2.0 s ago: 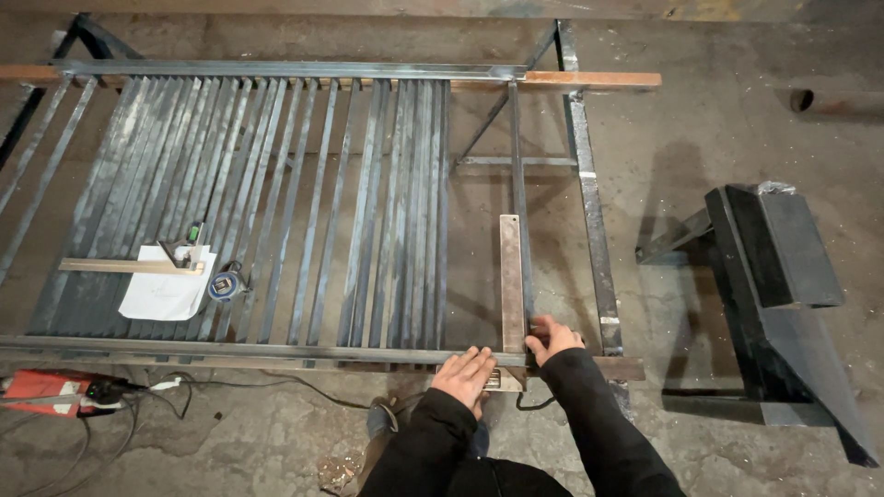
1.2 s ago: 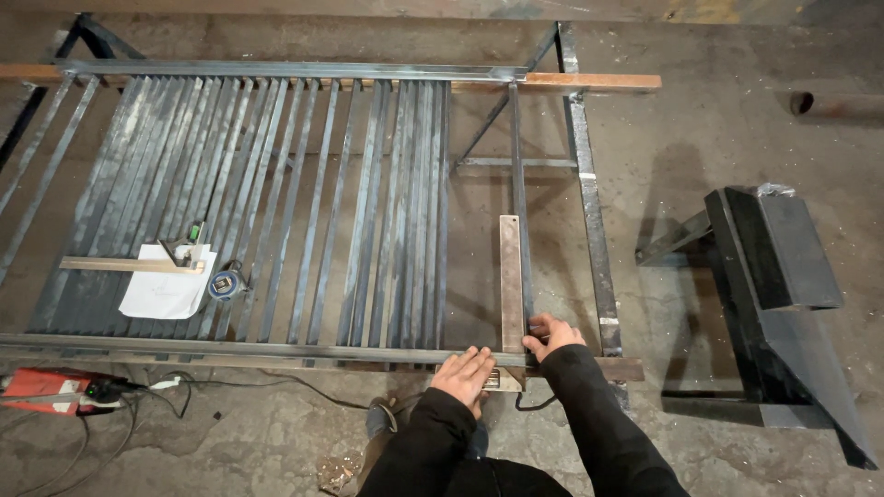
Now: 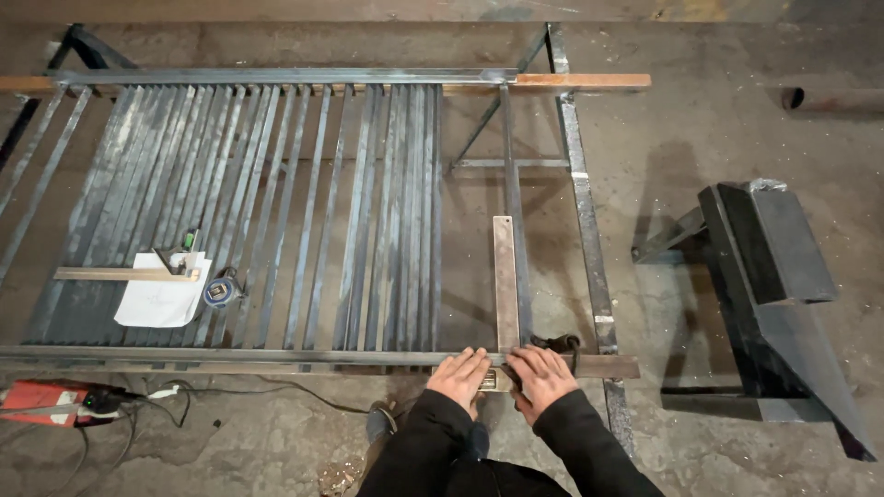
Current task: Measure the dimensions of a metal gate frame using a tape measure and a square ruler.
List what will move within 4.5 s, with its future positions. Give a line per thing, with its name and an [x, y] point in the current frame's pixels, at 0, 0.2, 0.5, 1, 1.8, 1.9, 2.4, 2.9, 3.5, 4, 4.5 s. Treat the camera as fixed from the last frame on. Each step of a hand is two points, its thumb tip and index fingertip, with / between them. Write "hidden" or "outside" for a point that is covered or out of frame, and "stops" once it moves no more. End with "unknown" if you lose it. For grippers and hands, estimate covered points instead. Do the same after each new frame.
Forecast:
right hand: [517, 394]/[511, 356] [510, 402]/[509, 359] [507, 400]/[505, 357] [507, 401]/[507, 357] [508, 394]/[523, 342] stops

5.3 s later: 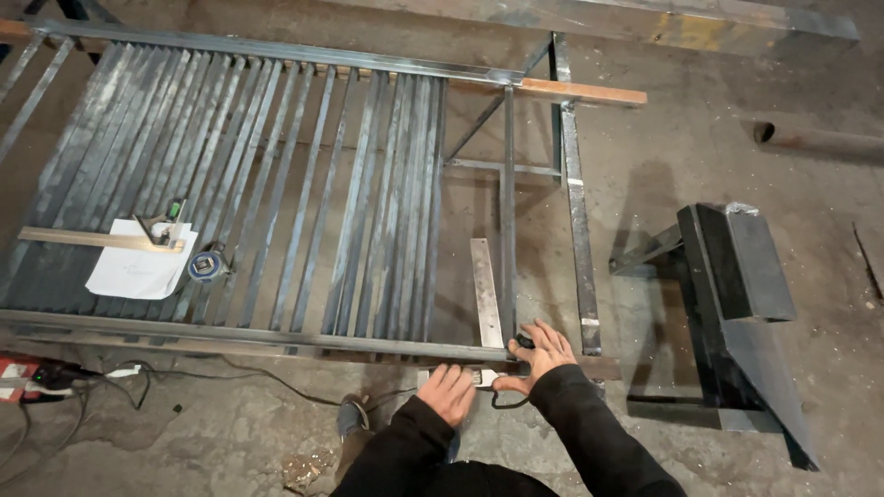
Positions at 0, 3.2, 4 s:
steel try square: [489, 320] [316, 219] [316, 219]
left hand: [467, 396]/[467, 383] [413, 327]/[406, 324] [494, 375]/[490, 359]
right hand: [498, 391]/[512, 344] [512, 364]/[519, 348] [507, 376]/[508, 343]

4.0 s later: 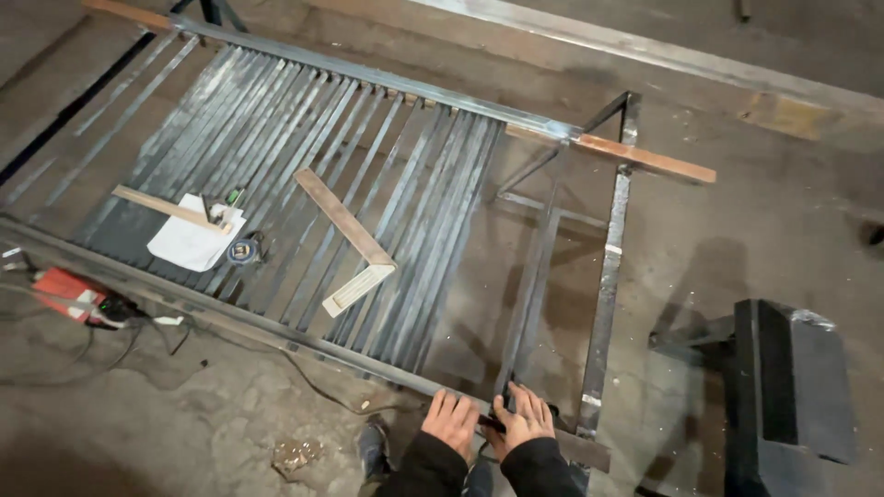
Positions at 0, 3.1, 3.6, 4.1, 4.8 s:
blue and black tape measure: [245, 251] hidden hidden hidden [495, 410]

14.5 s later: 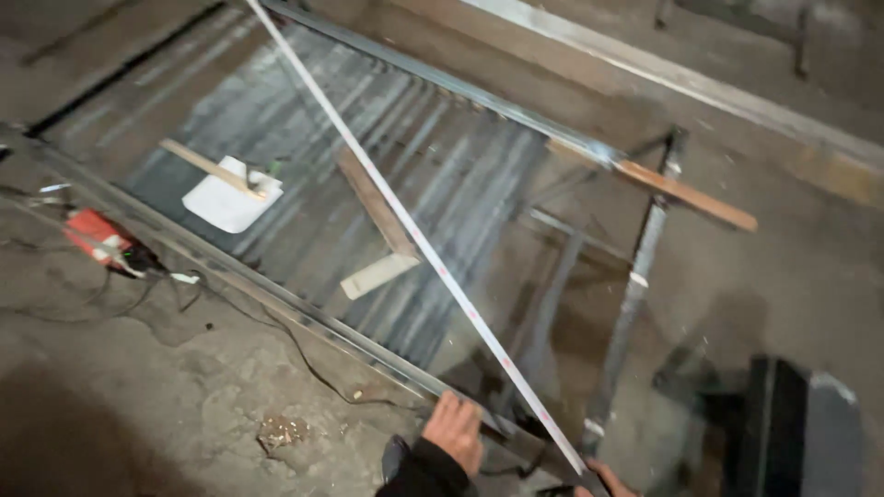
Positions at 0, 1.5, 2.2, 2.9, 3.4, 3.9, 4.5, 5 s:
blue and black tape measure: [591, 486] outside outside outside stops
left hand: [477, 438]/[478, 413] [483, 438]/[486, 407] [475, 423]/[479, 396] stops
right hand: [577, 495]/[584, 471] outside/[579, 488] outside outside stops

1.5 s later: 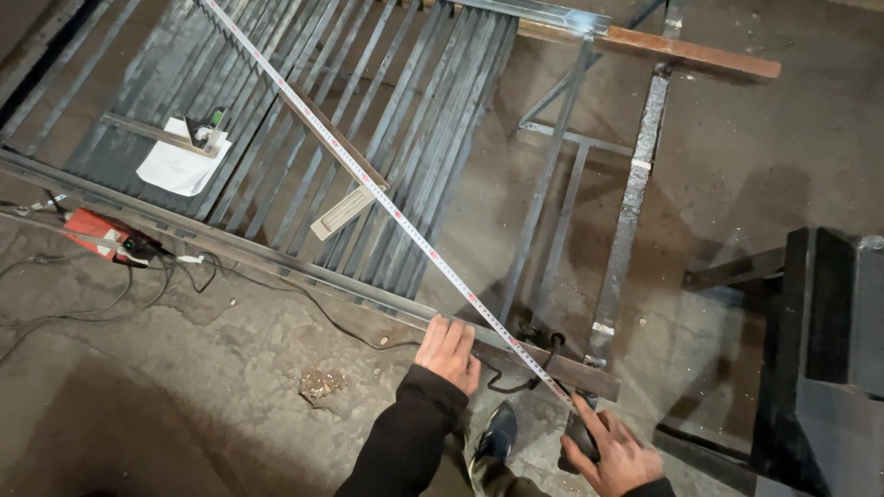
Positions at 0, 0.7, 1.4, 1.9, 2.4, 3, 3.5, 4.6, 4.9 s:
blue and black tape measure: [581, 439] [583, 443] [593, 456] stops
left hand: [470, 356]/[469, 326] [458, 344]/[458, 316] stops
right hand: [567, 447]/[579, 392] [573, 450]/[589, 402] [576, 462]/[593, 412] [576, 463]/[593, 412] [579, 466]/[592, 414] [576, 467]/[593, 415] [575, 467]/[590, 412] [574, 466]/[594, 417] [575, 466]/[593, 419]

